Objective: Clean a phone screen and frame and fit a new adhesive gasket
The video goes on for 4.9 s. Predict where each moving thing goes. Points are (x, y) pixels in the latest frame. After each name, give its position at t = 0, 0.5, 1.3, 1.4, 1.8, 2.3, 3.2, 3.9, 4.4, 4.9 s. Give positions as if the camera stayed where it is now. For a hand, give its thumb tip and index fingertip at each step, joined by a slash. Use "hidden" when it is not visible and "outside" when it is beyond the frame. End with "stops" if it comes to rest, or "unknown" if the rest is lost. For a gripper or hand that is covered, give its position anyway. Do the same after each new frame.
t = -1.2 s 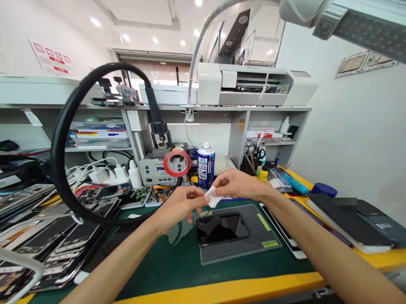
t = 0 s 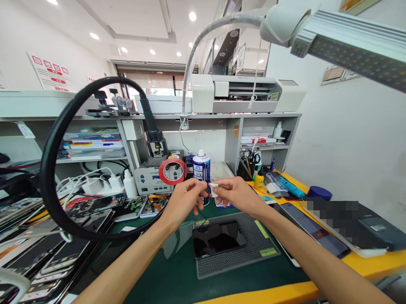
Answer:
small white cleaning wipe: (213, 189) (215, 191) (206, 150) (204, 150) (204, 150) (202, 151) (202, 151) (212, 171) (197, 202) (221, 220)
clear black-edged screen glass: (177, 241) (177, 241) (177, 241) (177, 241) (177, 241) (177, 241) (177, 241) (177, 241) (172, 237) (199, 278)
left hand: (211, 182)/(210, 192) (214, 189)/(212, 194) (206, 159)/(203, 151) (206, 161)/(203, 151) (205, 161)/(203, 151) (204, 162)/(203, 151) (206, 160)/(204, 151) (178, 214)/(177, 202) (161, 252)/(153, 224) outside/(173, 250)
right hand: (212, 189)/(206, 190) (214, 191)/(207, 190) (205, 145)/(207, 143) (204, 145)/(204, 144) (203, 147)/(203, 146) (203, 148)/(203, 147) (202, 148)/(203, 148) (213, 171)/(211, 167) (199, 200)/(196, 199) (223, 222)/(222, 216)

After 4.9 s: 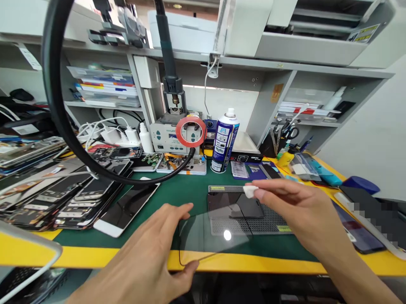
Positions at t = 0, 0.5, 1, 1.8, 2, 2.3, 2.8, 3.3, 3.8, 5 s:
small white cleaning wipe: (250, 191) (221, 243) (232, 242) (210, 244) (242, 236) (250, 251) (246, 252) (252, 245) (211, 254) (204, 263)
clear black-edged screen glass: (214, 236) (222, 248) (220, 247) (223, 249) (224, 248) (231, 251) (231, 252) (233, 267) (237, 260) (234, 261)
left hand: (187, 255)/(192, 208) (197, 268)/(208, 223) (198, 263)/(207, 222) (197, 257)/(207, 223) (200, 259)/(207, 223) (208, 265)/(217, 233) (209, 273)/(215, 256) (211, 277)/(218, 251) (207, 273)/(215, 235) (208, 274)/(214, 234)
right hand: (254, 194)/(250, 188) (237, 272)/(218, 259) (240, 253)/(228, 244) (220, 255)/(213, 257) (244, 243)/(241, 245) (256, 259)/(251, 252) (255, 263)/(245, 257) (257, 253)/(252, 253) (227, 276)/(210, 263) (226, 273)/(207, 269)

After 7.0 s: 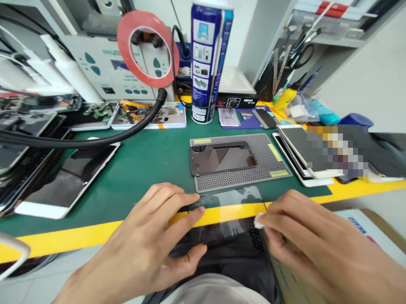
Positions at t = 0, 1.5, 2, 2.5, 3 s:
small white cleaning wipe: (259, 221) (275, 224) (202, 204) (213, 202) (224, 200)
clear black-edged screen glass: (230, 215) (231, 217) (228, 224) stops
left hand: (196, 235)/(205, 216) (191, 237)/(204, 218) (194, 240)/(207, 222) (191, 243)/(201, 225) (194, 244)/(205, 224)
right hand: (272, 238)/(268, 245) (306, 245)/(278, 235) (221, 211)/(219, 213) unknown

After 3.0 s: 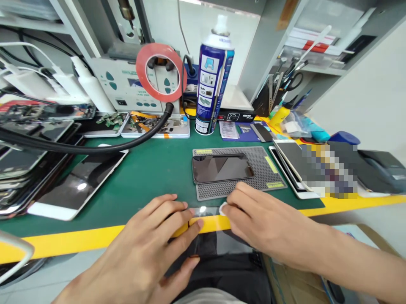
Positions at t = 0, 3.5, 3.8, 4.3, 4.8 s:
small white cleaning wipe: (223, 209) (255, 195) (256, 196) (273, 211) (273, 230)
clear black-edged screen glass: (225, 231) (236, 217) stops
left hand: (195, 250)/(206, 231) (234, 235)/(232, 223) (237, 237)/(235, 226) (238, 233)/(235, 224) (238, 234)/(235, 227)
right hand: (237, 217)/(236, 223) (262, 200)/(258, 204) (264, 202)/(260, 209) (281, 214)/(276, 218) (284, 236)/(279, 242)

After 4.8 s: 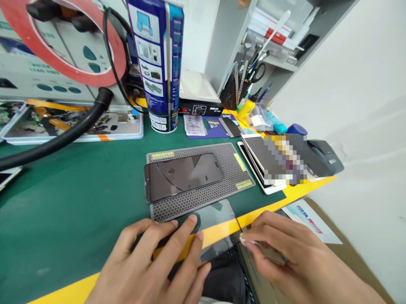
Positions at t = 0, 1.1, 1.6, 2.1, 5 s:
small white cleaning wipe: (244, 240) (277, 246) (266, 241) (234, 224) (241, 263)
right hand: (255, 245)/(250, 254) (274, 236)/(268, 245) (269, 232)/(260, 236) (250, 217)/(242, 220) (252, 267)/(248, 271)

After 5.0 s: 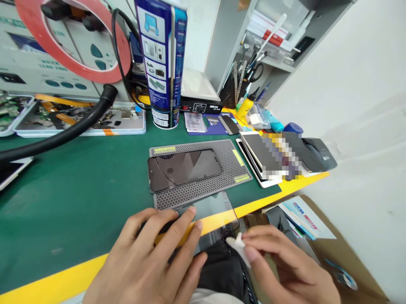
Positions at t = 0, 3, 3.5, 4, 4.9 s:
small white cleaning wipe: (238, 247) (215, 198) (242, 186) (230, 189) (188, 203)
clear black-edged screen glass: (202, 225) (198, 251) hidden hidden (189, 220)
left hand: (204, 249)/(202, 233) (172, 229)/(220, 217) unknown
right hand: (248, 250)/(244, 253) (257, 246)/(214, 228) (262, 239)/(243, 204) (272, 222)/(230, 209) (210, 287)/(178, 250)

